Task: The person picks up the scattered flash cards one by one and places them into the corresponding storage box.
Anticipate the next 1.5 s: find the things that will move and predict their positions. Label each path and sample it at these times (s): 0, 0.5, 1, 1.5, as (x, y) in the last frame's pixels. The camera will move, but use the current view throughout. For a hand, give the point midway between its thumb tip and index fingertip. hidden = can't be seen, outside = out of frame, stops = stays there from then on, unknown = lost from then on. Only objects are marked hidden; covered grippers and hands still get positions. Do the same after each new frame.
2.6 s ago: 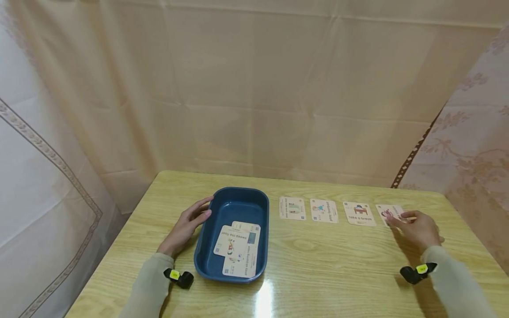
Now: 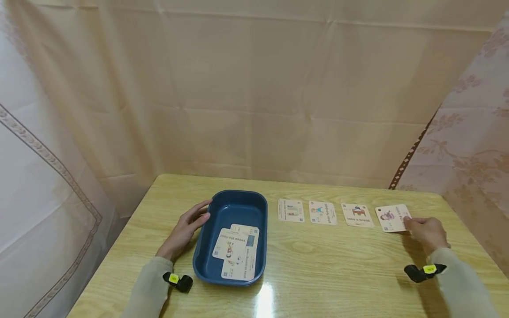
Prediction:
"play the violin" flash card with purple figure: (394, 218) (394, 217) (356, 214) (314, 212)

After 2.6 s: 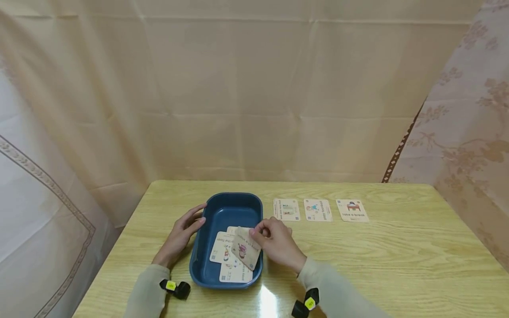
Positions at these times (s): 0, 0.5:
"play the violin" flash card with purple figure: (247, 248) (235, 260)

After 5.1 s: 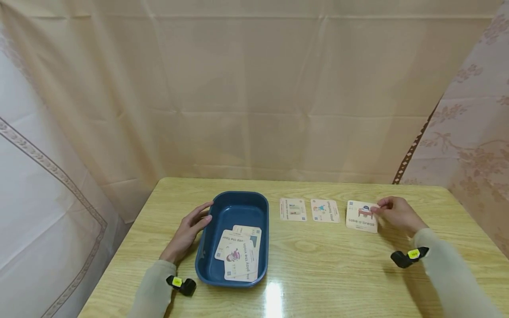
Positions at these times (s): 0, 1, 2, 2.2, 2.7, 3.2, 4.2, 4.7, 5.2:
"take a break" flash card with desk picture: (362, 216) (324, 211) (252, 225) (250, 231) (245, 237) stops
right hand: (375, 208) (339, 212) (271, 223) (268, 229) (267, 232) (283, 225) (323, 209) stops

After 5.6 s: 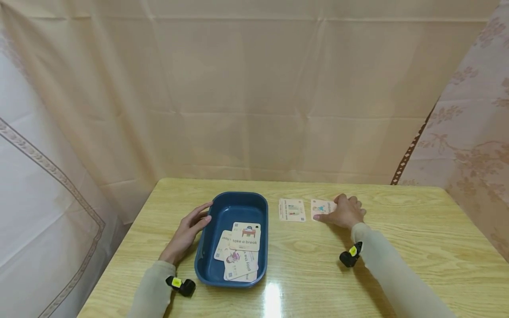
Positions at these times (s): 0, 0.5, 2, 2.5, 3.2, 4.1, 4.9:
"play football" flash card with blue figure: (324, 209) (326, 211) (304, 211) (270, 219) (249, 234) (241, 240) (241, 240)
right hand: (326, 211) (333, 206) (322, 206) (288, 214) (263, 228) (283, 216) (291, 210)

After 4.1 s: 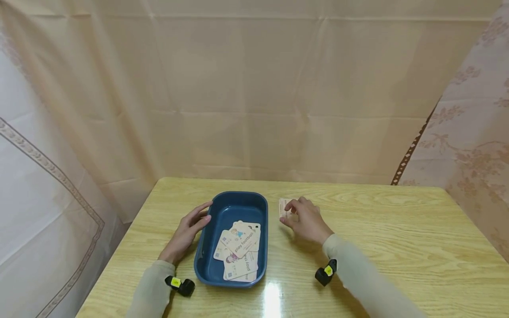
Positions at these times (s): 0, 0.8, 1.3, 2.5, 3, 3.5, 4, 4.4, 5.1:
flash card with green picture: (286, 207) (286, 207) (291, 208) (295, 214) (297, 217) (295, 221) (286, 219) (284, 213) (250, 219)
right hand: (283, 216) (291, 210) (293, 209) (298, 212) (308, 211) (306, 218) (301, 216) (299, 211) (265, 217)

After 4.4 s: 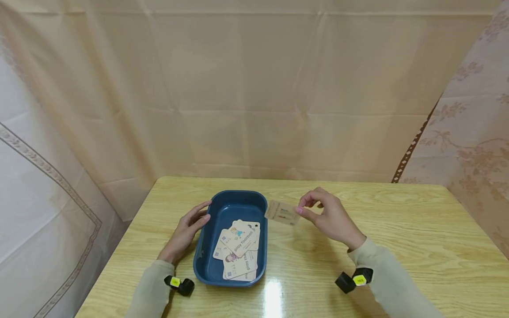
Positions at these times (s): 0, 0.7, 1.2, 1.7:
flash card with green picture: (283, 213) (249, 218) (247, 230) (244, 235)
right hand: (298, 211) (264, 216) (258, 225) (260, 222)

